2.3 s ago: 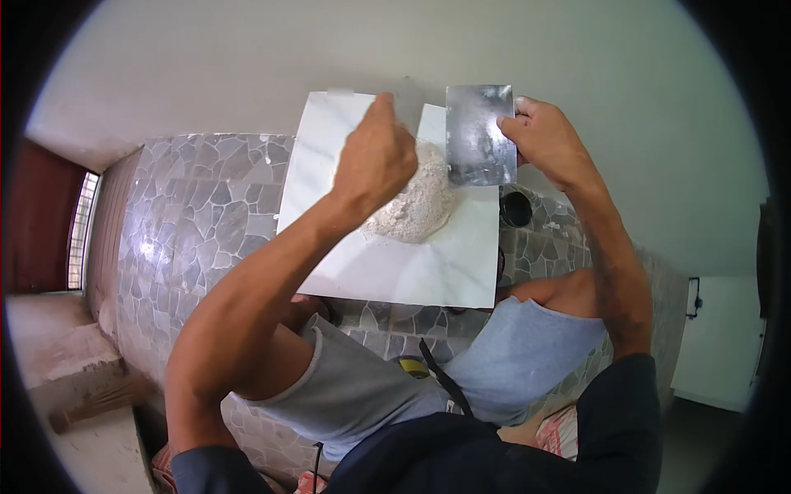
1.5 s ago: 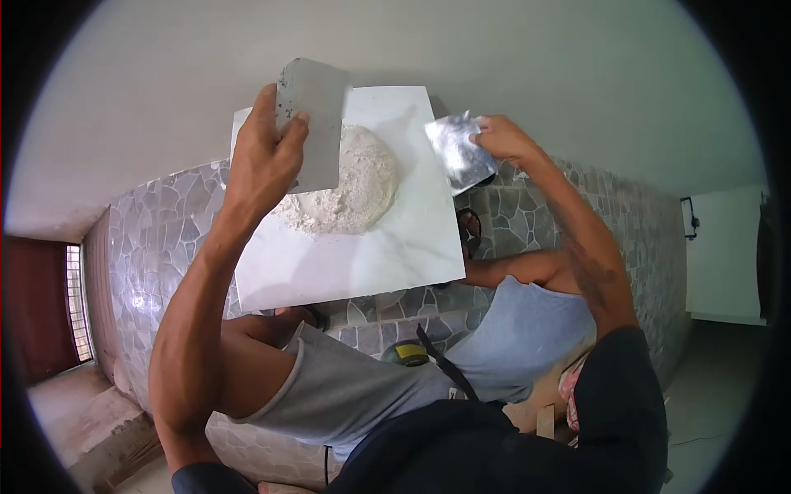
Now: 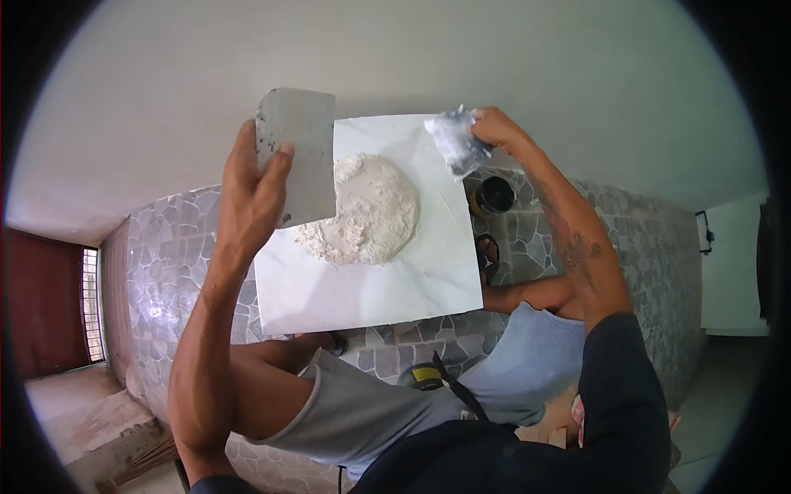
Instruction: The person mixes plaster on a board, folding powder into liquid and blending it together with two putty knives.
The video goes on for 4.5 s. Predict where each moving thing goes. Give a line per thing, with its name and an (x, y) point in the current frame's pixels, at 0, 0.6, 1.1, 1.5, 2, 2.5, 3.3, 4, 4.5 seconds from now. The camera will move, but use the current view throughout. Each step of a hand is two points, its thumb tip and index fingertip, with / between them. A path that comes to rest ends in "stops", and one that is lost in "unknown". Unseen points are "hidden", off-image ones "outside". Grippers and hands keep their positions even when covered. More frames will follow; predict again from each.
dull grey putty knife: (299, 156) (272, 160) (260, 161) (258, 159) (237, 153) (233, 156) (252, 155) (324, 169) (327, 174)
shiny steel putty knife: (459, 143) (423, 140) (406, 120) (385, 125) (322, 109) (332, 142) (400, 144) (394, 150) (450, 177)
left hand: (288, 146)/(280, 129) (261, 147)/(251, 126) (250, 149)/(240, 134) (246, 148)/(236, 132) (222, 144)/(206, 131) (219, 148)/(210, 134) (236, 147)/(229, 130) (315, 159)/(303, 140) (319, 169)/(308, 152)
right hand: (461, 130)/(462, 128) (428, 117)/(427, 109) (405, 103)/(401, 91) (382, 107)/(377, 97) (323, 98)/(308, 92) (353, 128)/(330, 132) (402, 128)/(397, 115) (401, 132)/(403, 134) (466, 162)/(465, 163)

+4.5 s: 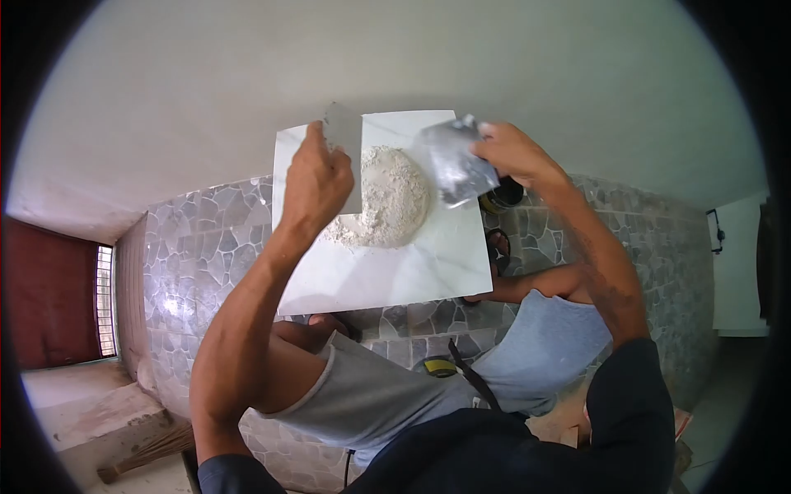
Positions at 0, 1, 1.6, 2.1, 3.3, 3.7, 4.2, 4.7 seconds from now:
dull grey putty knife: (345, 156) (365, 162) (379, 173) (352, 165) (365, 162) (346, 165) (344, 161) (366, 163)
shiny steel putty knife: (457, 162) (451, 203) (420, 172) (449, 149) (398, 157) (448, 131) (402, 133) (413, 153)
left hand: (337, 151)/(328, 137) (356, 153)/(344, 129) (374, 166)/(362, 153) (343, 159)/(334, 147) (361, 162)/(349, 151) (337, 156)/(326, 144) (334, 150)/(324, 139) (360, 157)/(348, 148)
right hand: (472, 148)/(471, 149) (461, 196)/(464, 201) (426, 162)/(428, 163) (457, 138)/(458, 133) (396, 134)/(396, 140) (450, 115)/(451, 111) (401, 116)/(396, 108) (410, 135)/(410, 137)

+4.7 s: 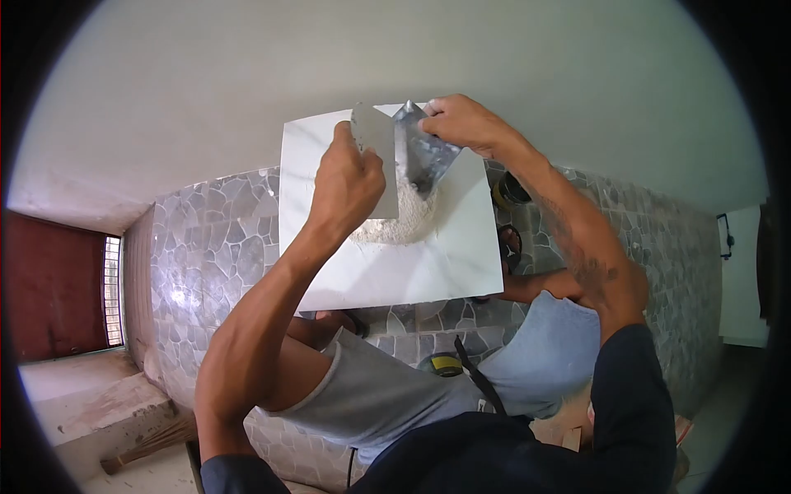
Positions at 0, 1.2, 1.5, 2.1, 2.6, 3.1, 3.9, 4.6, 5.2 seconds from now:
dull grey putty knife: (376, 158) (386, 165) (384, 171) (371, 162) (370, 157) (387, 186) (351, 160) (386, 171) (337, 152)
shiny steel putty knife: (425, 148) (442, 242) (451, 238) (442, 219) (424, 261) (426, 249) (478, 232) (435, 192) (420, 283)
left hand: (369, 153)/(357, 143) (379, 163)/(368, 133) (377, 170)/(367, 139) (360, 167)/(356, 138) (359, 159)/(354, 126) (375, 192)/(378, 162) (340, 161)/(338, 128) (377, 172)/(369, 140) (328, 153)/(320, 122)
right hand: (422, 129)/(422, 131) (454, 241)/(453, 238) (468, 234)/(463, 230) (461, 215)/(452, 202) (437, 263)/(434, 263) (445, 250)/(440, 244) (493, 224)/(487, 220) (446, 177)/(441, 180) (437, 284)/(434, 284)

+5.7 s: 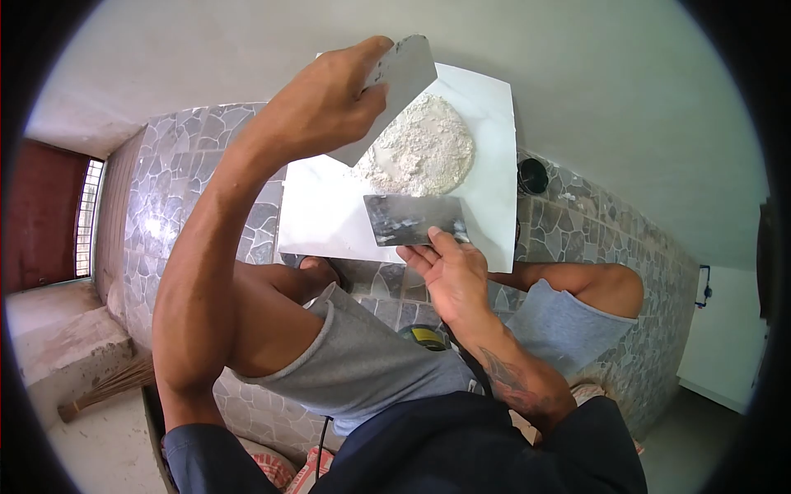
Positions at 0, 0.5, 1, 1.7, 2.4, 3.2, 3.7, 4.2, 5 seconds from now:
dull grey putty knife: (391, 89) (438, 101) (333, 52) (288, 35) (289, 42) (364, 58) (379, 64) (376, 70) (374, 69)
shiny steel putty knife: (415, 221) (457, 144) (492, 103) (341, 124) (366, 136) (456, 188) (455, 210) (443, 203) (460, 156)
left hand: (384, 89)/(384, 52) (415, 115)/(424, 82) (317, 39)/(305, 21) (263, 25)/(260, 11) (270, 34)/(262, 26) (353, 47)/(338, 25) (371, 48)/(355, 29) (369, 54)/(353, 35) (367, 58)/(353, 32)
right hand: (434, 229)/(427, 228) (473, 148)/(461, 148) (511, 92)/(497, 88) (376, 100)/(352, 109) (401, 118)/(377, 126) (481, 213)/(468, 185) (450, 239)/(439, 208) (447, 229)/(437, 210) (485, 182)/(471, 157)

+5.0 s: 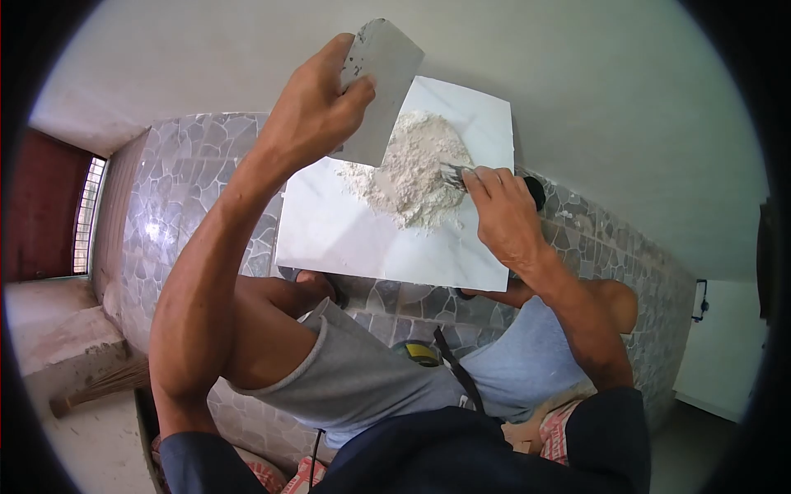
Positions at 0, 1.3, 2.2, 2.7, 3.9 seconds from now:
dull grey putty knife: (376, 89) (460, 132) (414, 93) (392, 77) (366, 71)
shiny steel putty knife: (457, 177) (520, 169) (465, 166) (460, 175) (431, 116)
left hand: (369, 78)/(356, 51) (439, 142)/(440, 123) (385, 98)/(399, 81) (379, 72)/(375, 61) (359, 49)/(355, 47)
right hand: (482, 202)/(469, 177) (532, 161)/(530, 158) (496, 191)/(480, 172) (496, 191)/(473, 178) (457, 118)/(447, 121)

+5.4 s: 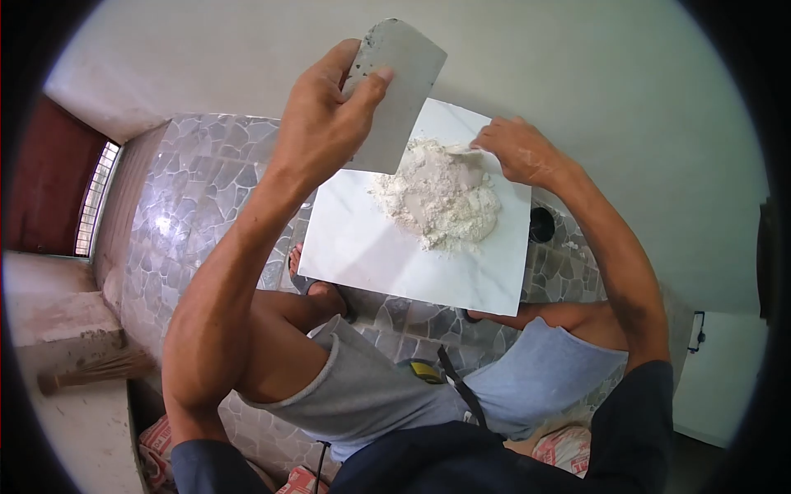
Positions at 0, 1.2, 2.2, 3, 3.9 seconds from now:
dull grey putty knife: (393, 94) (396, 94) (412, 116) (451, 139) (439, 136)
shiny steel putty knife: (466, 149) (423, 199) (490, 243) (488, 230) (488, 211)
left hand: (389, 70)/(381, 63) (392, 78)/(384, 69) (412, 93)/(404, 81) (456, 122)/(444, 110) (443, 115)/(431, 101)
right hand: (499, 154)/(480, 152) (435, 218)/(435, 215) (491, 275)/(482, 247) (500, 259)/(491, 236) (514, 235)/(496, 215)

